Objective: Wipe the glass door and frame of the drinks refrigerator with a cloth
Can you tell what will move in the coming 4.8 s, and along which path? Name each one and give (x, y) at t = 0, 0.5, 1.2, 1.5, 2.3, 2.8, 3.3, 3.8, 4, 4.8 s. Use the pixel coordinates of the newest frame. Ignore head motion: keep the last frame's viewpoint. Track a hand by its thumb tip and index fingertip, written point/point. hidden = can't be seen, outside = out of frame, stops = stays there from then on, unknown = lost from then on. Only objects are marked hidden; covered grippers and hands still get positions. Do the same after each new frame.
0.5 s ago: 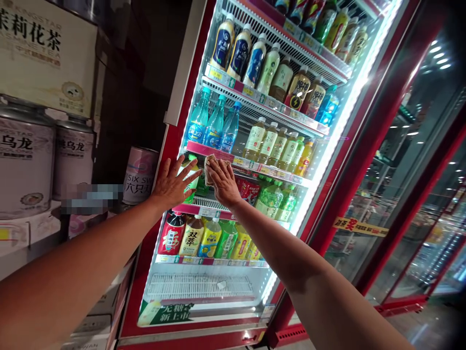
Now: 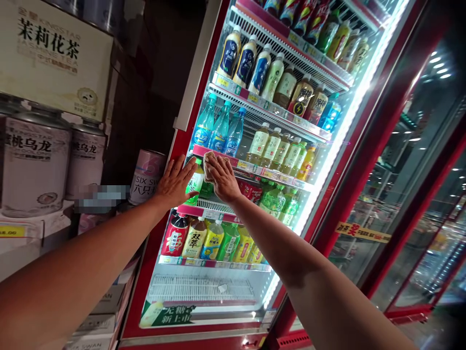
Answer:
beige cleaning cloth: (212, 165) (201, 159) (189, 149) (189, 153) (216, 161) (234, 164) (244, 167) (250, 175) (257, 172) (276, 178)
left hand: (197, 190)/(197, 164) (196, 188)/(186, 158) (195, 191)/(183, 166) (192, 185)/(178, 154) (198, 175)/(198, 150) (207, 177)/(209, 152) (210, 180)/(213, 156) (219, 178)/(216, 153) (224, 178)/(226, 155) (242, 192)/(252, 169)
right hand: (213, 176)/(203, 163) (204, 171)/(194, 155) (192, 162)/(178, 146) (195, 164)/(182, 149) (220, 172)/(209, 159) (235, 174)/(226, 160) (246, 177)/(237, 163) (252, 182)/(243, 168) (255, 181)/(250, 167) (271, 186)/(272, 170)

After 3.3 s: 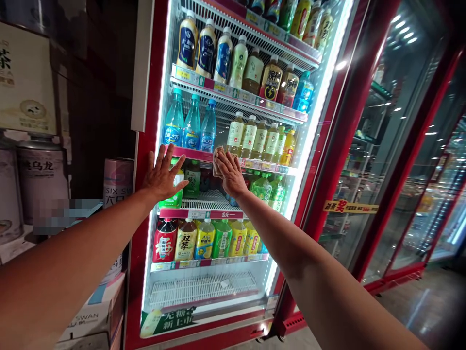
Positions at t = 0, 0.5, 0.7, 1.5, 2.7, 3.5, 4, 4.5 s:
beige cleaning cloth: (221, 161) (228, 169) (235, 165) (256, 168) (277, 171) (291, 176) (295, 179) (302, 170)
left hand: (187, 180)/(185, 155) (196, 177)/(188, 151) (201, 176)/(198, 152) (222, 187)/(228, 163) (220, 192)/(223, 163) (225, 185)/(224, 163) unknown
right hand: (224, 171)/(213, 159) (231, 176)/(220, 163) (234, 174)/(227, 161) (253, 177)/(250, 161) (270, 175)/(273, 162) (286, 180)/(291, 168) (293, 186)/(297, 172) unknown

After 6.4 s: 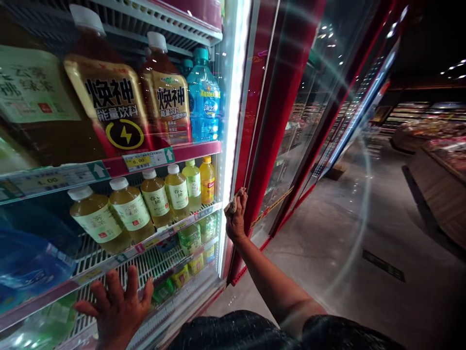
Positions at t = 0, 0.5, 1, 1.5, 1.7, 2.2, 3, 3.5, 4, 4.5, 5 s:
beige cleaning cloth: (234, 203) (232, 208) (230, 209) (228, 211) (226, 206) (224, 206) (208, 220) (198, 222) (188, 225) (175, 230) (160, 242)
left hand: (150, 281)/(133, 271) (167, 270)/(151, 257) (164, 270)/(151, 256) (171, 261)/(155, 249) (169, 262)/(155, 251) (168, 266)/(156, 251) (150, 286)/(153, 262) (125, 305)/(120, 283) (107, 318)/(85, 305) (93, 324)/(63, 316) (95, 327)/(63, 317)
right hand: (229, 209)/(237, 194) (230, 215)/(229, 204) (227, 215)/(225, 208) (227, 218)/(221, 213) (226, 216)/(219, 210) (224, 217)/(219, 210) (208, 230)/(197, 227) (201, 231)/(188, 228) (192, 236)/(177, 232) (181, 241)/(162, 240) (166, 252)/(142, 255)

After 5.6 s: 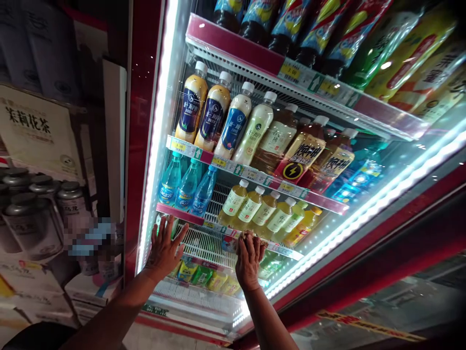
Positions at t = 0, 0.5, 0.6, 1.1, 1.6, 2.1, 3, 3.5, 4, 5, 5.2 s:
beige cleaning cloth: (248, 242) (238, 241) (238, 241) (232, 237) (227, 237) (223, 232) (221, 226) (210, 223) (207, 223) (187, 218) (185, 217)
left hand: (184, 243)/(187, 225) (175, 241)/(180, 223) (174, 242)/(180, 224) (174, 243)/(180, 225) (185, 243)/(190, 226) (187, 243)/(194, 226) (185, 240)/(193, 225) (172, 235)/(181, 220) (157, 230)/(166, 214) (148, 227)/(159, 211) (147, 227)/(157, 212)
right hand: (244, 251)/(241, 239) (234, 249)/(232, 237) (233, 247)/(231, 236) (227, 248)/(225, 236) (226, 247)/(216, 235) (221, 246)/(212, 235) (218, 243)/(212, 230) (207, 238)/(202, 226) (202, 237)/(197, 225) (185, 232)/(177, 219) (183, 231)/(175, 218)

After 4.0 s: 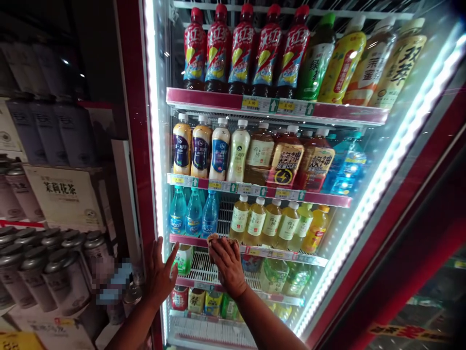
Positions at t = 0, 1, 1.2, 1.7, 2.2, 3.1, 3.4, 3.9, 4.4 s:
beige cleaning cloth: (217, 245) (198, 245) (196, 244) (192, 240) (186, 240) (178, 239) (170, 244) (161, 241) (132, 231)
left hand: (173, 262)/(178, 244) (165, 260)/(171, 242) (164, 261)/(170, 243) (162, 263)/(169, 245) (158, 265)/(169, 248) (152, 269)/(164, 250) (151, 270)/(152, 249) (151, 279)/(155, 256) (134, 275)/(139, 263)
right hand: (216, 261)/(208, 249) (198, 259)/(189, 247) (196, 258)/(187, 246) (194, 256)/(183, 245) (186, 255)/(178, 244) (178, 255)/(169, 243) (170, 258)/(162, 247) (163, 252)/(153, 243) (134, 243)/(120, 235)

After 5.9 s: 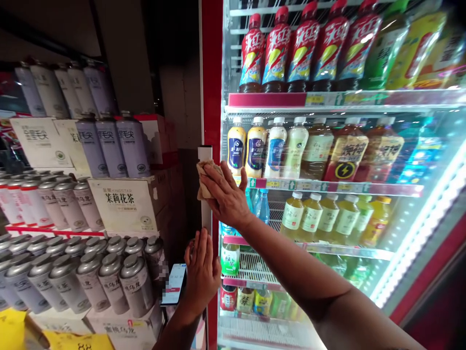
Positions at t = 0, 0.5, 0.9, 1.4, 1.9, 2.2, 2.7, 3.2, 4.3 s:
beige cleaning cloth: (208, 180) (221, 192) (218, 233) (217, 237) (218, 237) (223, 248) (239, 246) (259, 243) (280, 252)
left hand: (213, 256)/(210, 236) (219, 261)/(212, 241) (221, 265)/(213, 245) (225, 274)/(216, 255) (233, 282)/(224, 256) (236, 276)/(217, 247) (237, 264)/(222, 242) (241, 261)/(223, 242) (261, 270)/(256, 245)
right hand: (205, 192)/(198, 173) (222, 205)/(213, 194) (222, 245)/(212, 235) (219, 252)/(210, 242) (221, 255)/(213, 245) (228, 263)/(219, 252) (246, 260)/(235, 251) (264, 260)/(253, 248) (289, 266)/(277, 254)

